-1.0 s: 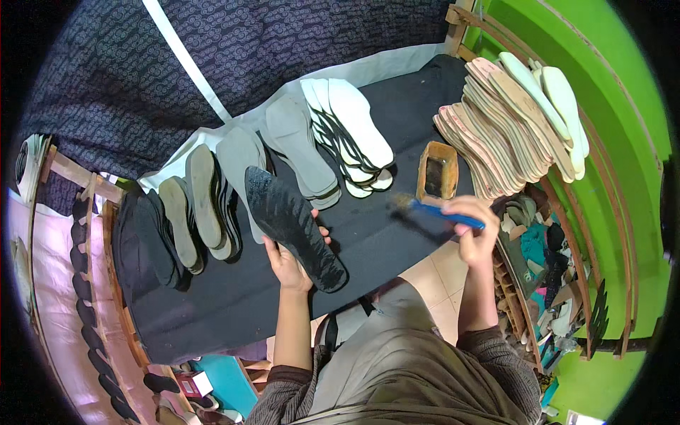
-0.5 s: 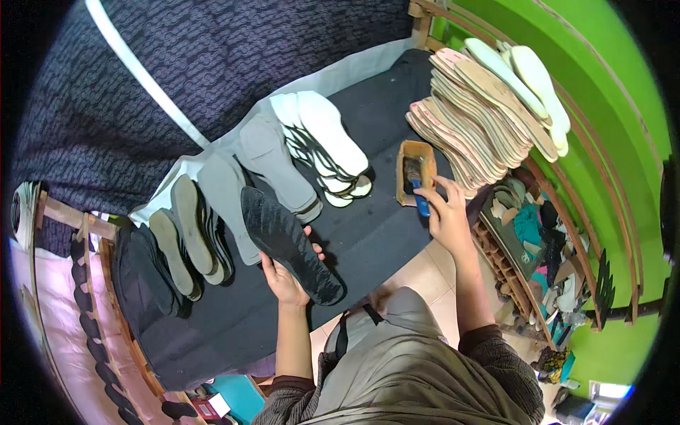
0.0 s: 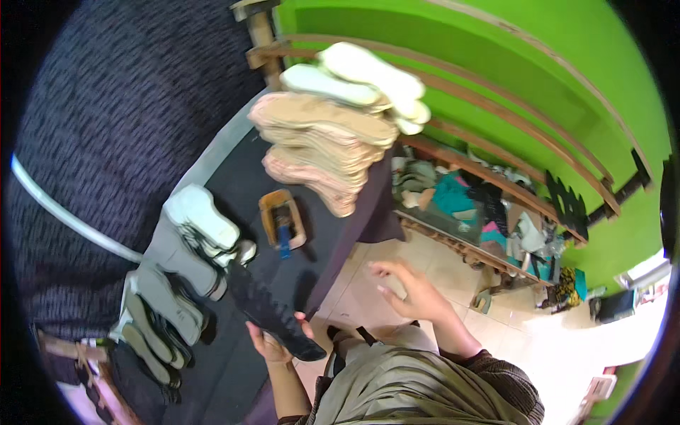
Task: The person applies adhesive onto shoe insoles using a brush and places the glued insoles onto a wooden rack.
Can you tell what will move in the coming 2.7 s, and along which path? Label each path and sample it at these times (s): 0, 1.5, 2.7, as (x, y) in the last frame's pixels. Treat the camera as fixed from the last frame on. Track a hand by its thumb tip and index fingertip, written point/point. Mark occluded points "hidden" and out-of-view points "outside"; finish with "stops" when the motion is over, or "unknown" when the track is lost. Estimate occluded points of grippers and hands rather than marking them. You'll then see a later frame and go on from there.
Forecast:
black insole: (274, 312) (539, 202) (539, 193)
left hand: (245, 322)/(282, 303) (528, 190)/(523, 182) (500, 215)/(497, 210)
right hand: (384, 289)/(375, 263) (531, 225)/(548, 220) (529, 261)/(542, 248)

